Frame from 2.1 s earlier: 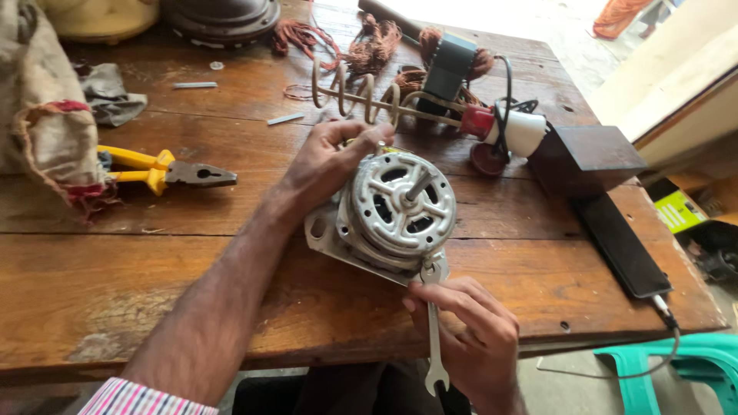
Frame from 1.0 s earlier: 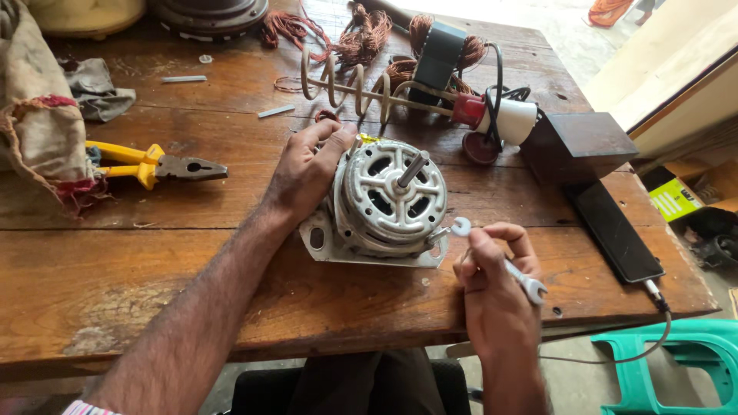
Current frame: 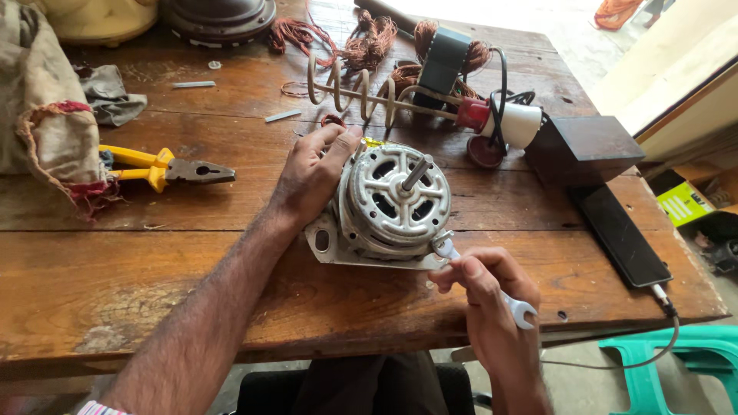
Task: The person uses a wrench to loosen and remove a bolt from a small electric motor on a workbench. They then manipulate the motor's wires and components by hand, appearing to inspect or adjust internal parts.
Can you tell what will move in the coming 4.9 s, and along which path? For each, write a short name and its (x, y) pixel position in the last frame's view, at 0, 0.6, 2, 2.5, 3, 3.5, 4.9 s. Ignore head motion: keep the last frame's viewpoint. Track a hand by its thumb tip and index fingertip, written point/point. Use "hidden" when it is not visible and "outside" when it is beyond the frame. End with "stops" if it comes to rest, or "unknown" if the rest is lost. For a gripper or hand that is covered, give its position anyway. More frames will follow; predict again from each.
silver electric motor: (387, 207) (388, 210) (386, 207) (385, 206) (383, 207) (373, 201) (386, 195)
silver open-ended wrench: (484, 282) (497, 231) (478, 255) (484, 257) (491, 245) (494, 241) (437, 252)
left hand: (354, 131)/(362, 148) (355, 137)/(359, 150) (353, 132)/(359, 148) (351, 137)/(352, 153) (329, 212)/(315, 218) outside/(485, 388) (421, 263)/(382, 181)
right hand: (473, 264)/(458, 262) (516, 200)/(501, 203) (439, 247)/(443, 244) (439, 246)/(443, 238) (455, 231)/(453, 225) (481, 224)/(464, 220) (413, 235)/(424, 233)

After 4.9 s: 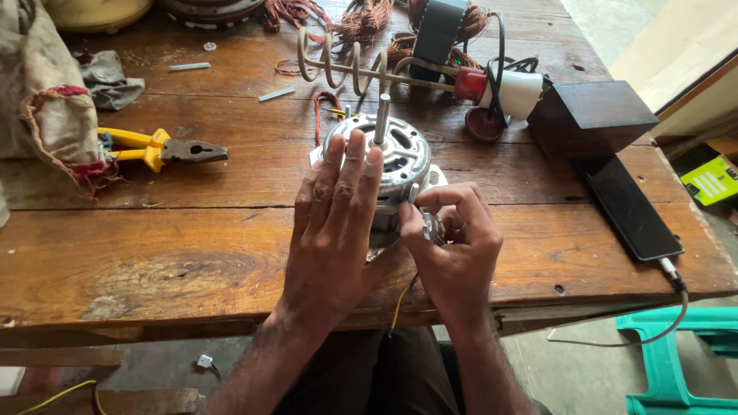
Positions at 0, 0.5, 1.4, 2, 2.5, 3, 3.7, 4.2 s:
silver electric motor: (384, 173) (388, 174) (382, 175) (381, 200) (373, 185) (378, 188) (384, 185) (386, 185)
silver open-ended wrench: (434, 228) (434, 228) (436, 230) (444, 241) (442, 237) (452, 232) (493, 215) (501, 224)
left hand: (417, 239)/(372, 156) (418, 242)/(382, 159) (406, 263)/(388, 181) (398, 122)/(414, 127) (382, 93)/(363, 95) (330, 113)/(342, 133) (338, 116)/(357, 126) (339, 118)/(330, 103)
right hand: (409, 211)/(420, 209) (410, 211)/(421, 209) (420, 211)/(432, 211) (422, 221)/(427, 223) (419, 216)/(425, 219) (431, 211)/(432, 217) (488, 193)/(466, 202) (532, 201)/(486, 195)

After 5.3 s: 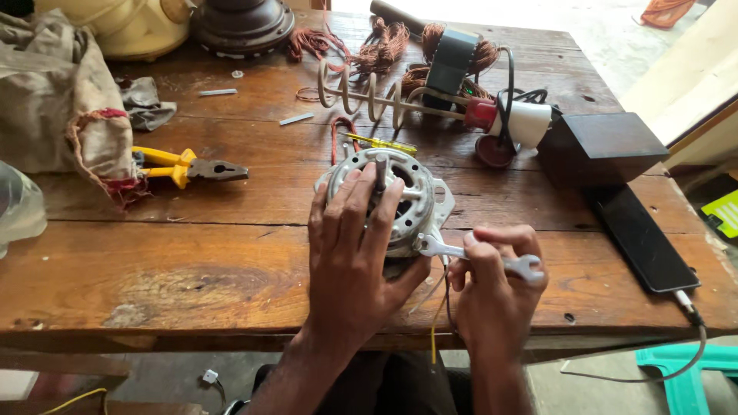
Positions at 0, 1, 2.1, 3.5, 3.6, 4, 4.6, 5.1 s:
silver electric motor: (386, 207) (387, 208) (401, 205) (382, 199) (387, 199) (392, 203) (384, 198) (381, 198)
silver open-ended wrench: (479, 256) (463, 244) (508, 235) (473, 222) (468, 229) (476, 225) (471, 227) (471, 229)
left hand: (433, 254)/(396, 181) (433, 263)/(422, 220) (395, 236)/(394, 239) (362, 138)/(376, 135) (362, 144)/(376, 142) (356, 150)/(374, 150) (344, 142)/(357, 159) (340, 136)/(350, 168)
right hand: (475, 238)/(483, 237) (459, 212)/(440, 207) (515, 223)/(501, 217) (432, 240)/(436, 220) (434, 241)/(437, 232) (437, 245)/(445, 239) (429, 237)/(435, 227) (433, 238)/(437, 228)

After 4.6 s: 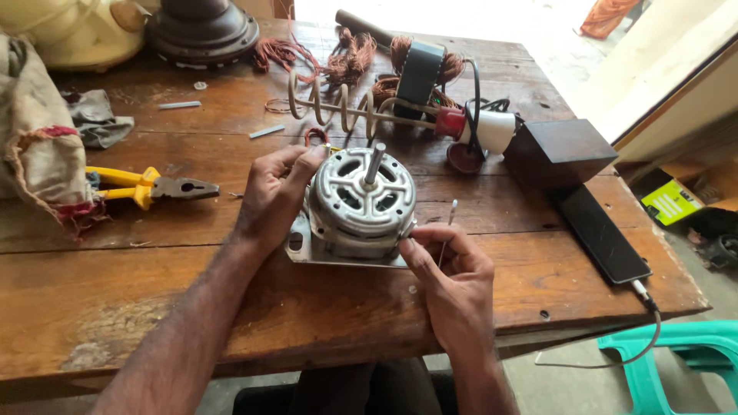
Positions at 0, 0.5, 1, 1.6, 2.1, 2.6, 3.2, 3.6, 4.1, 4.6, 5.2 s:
silver open-ended wrench: (446, 233) (447, 234) (450, 233) (442, 243) (444, 241) (446, 243) (446, 240) (454, 241) (456, 250) (432, 250) (418, 281)
left hand: (317, 153)/(331, 170) (313, 147)/(323, 179) (316, 145)/(323, 190) (323, 149)/(319, 191) (323, 152)/(331, 174) (339, 159)/(349, 153) (334, 158)/(352, 151) (340, 160)/(350, 155) (327, 146)/(331, 139) (413, 270)/(406, 243) (404, 267)/(401, 235)
right hand: (406, 245)/(411, 235) (411, 245)/(413, 235) (418, 242)/(416, 236) (403, 256)/(416, 251) (404, 251)/(414, 247) (410, 249)/(417, 246) (414, 245)/(419, 239) (420, 238)/(428, 231) (433, 242)/(428, 229) (427, 260)/(435, 224) (409, 297)/(418, 273)

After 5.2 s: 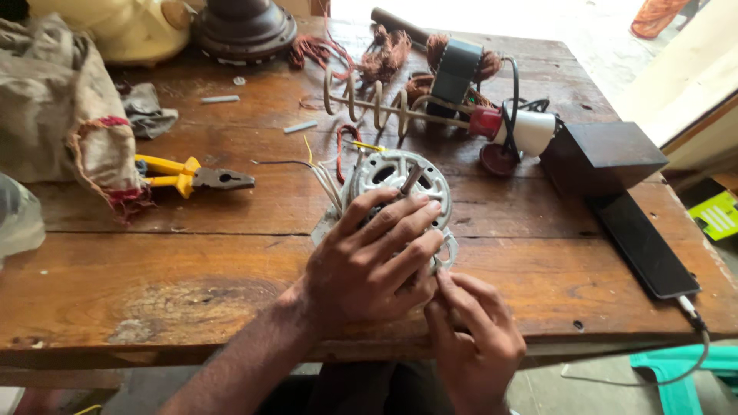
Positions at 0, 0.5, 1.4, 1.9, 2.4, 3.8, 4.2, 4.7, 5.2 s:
silver open-ended wrench: (444, 282) (464, 244) (477, 250) (478, 260) (499, 243) (482, 248) (483, 242) (504, 235) (504, 237)
left hand: (432, 267)/(430, 235) (438, 270)/(439, 233) (438, 261)/(434, 229) (444, 266)/(433, 236) (443, 258)/(436, 232) (438, 259)/(434, 237) (436, 258)/(435, 235) (427, 247)/(420, 215) (357, 153)/(352, 116)
right hand: (434, 298)/(445, 275) (470, 271)/(460, 246) (456, 250)/(463, 240) (484, 237)/(485, 250) (500, 237)/(497, 240) (495, 243)/(513, 211) (511, 237)/(518, 215) (537, 230)/(537, 219) (543, 233)/(545, 230)

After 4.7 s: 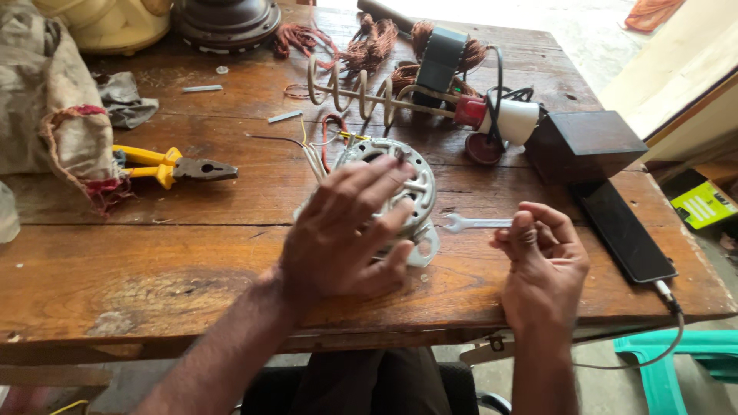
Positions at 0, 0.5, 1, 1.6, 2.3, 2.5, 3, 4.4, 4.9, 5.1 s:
silver open-ended wrench: (490, 224) (490, 226) (491, 216) (490, 219) (494, 212) (498, 206) (496, 209) (482, 213) (477, 195) (464, 178)
left hand: (413, 236)/(405, 204) (342, 143)/(337, 105) (350, 191)/(340, 184) (351, 179)/(340, 180) (346, 178)/(338, 178) (339, 168)/(330, 166) (319, 156)/(312, 154) (340, 161)/(332, 132) (407, 256)/(422, 203) (404, 238)/(417, 194)
right hand: (522, 218)/(522, 208) (527, 222)/(529, 218) (514, 224)/(522, 217) (512, 223)/(518, 214) (512, 225)/(527, 213) (519, 220)/(534, 208) (524, 227)/(536, 211) (524, 226)/(528, 201) (513, 202)/(513, 173) (486, 172)/(471, 161)

